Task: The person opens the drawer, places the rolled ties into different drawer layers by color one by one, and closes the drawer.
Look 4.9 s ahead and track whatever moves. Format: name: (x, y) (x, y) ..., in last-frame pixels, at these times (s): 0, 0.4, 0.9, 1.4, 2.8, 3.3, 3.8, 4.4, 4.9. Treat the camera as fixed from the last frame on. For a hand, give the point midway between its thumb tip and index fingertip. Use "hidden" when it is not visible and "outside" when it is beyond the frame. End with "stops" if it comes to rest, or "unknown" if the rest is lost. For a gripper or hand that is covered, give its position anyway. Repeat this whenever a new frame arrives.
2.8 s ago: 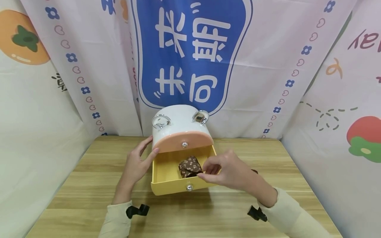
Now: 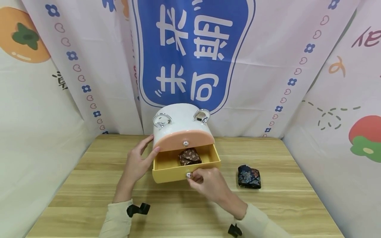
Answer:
yellow drawer: (184, 171) (184, 166) (183, 161) (183, 158) stops
right hand: (184, 179) (184, 173) (182, 167) (182, 163) (182, 162) (184, 170) (180, 173) stops

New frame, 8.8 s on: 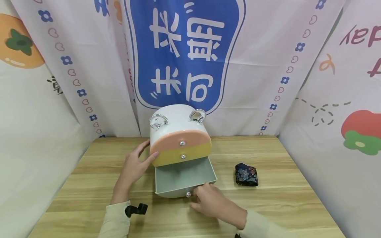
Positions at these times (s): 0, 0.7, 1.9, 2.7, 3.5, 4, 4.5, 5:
navy floral rolled tie: (246, 175) (246, 175) (246, 175) (246, 175) (245, 174) (244, 170) (240, 164) (230, 161)
right hand: (189, 204) (224, 190) (247, 174) (246, 175) (246, 173) (246, 169) (241, 163) (231, 160)

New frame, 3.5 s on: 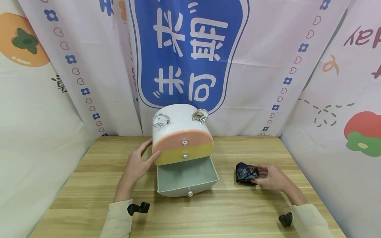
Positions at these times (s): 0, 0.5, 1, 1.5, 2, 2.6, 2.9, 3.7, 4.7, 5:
navy floral rolled tie: (247, 174) (246, 170) (242, 164) (232, 161) (220, 161) (206, 165) (200, 168) (192, 172) (188, 174) (188, 175)
right hand: (247, 173) (247, 169) (243, 163) (233, 160) (221, 160) (206, 163) (201, 165) (192, 170) (188, 173) (188, 173)

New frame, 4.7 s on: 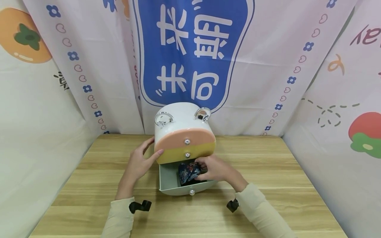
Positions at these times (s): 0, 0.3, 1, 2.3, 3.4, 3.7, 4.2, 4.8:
right hand: (190, 172) (189, 172) (193, 172) (193, 197) (185, 198) (185, 198) (185, 195) (185, 190)

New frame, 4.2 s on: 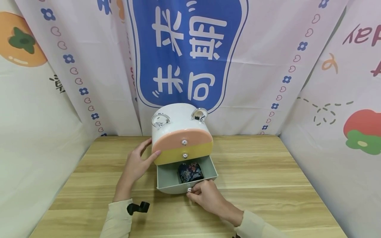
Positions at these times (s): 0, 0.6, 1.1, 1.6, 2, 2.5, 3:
gray-green drawer: (185, 184) (185, 181) (184, 177) (183, 173) (182, 170) (182, 168) (182, 166)
right hand: (183, 196) (183, 191) (182, 186) (181, 181) (180, 177) (180, 175) (180, 173)

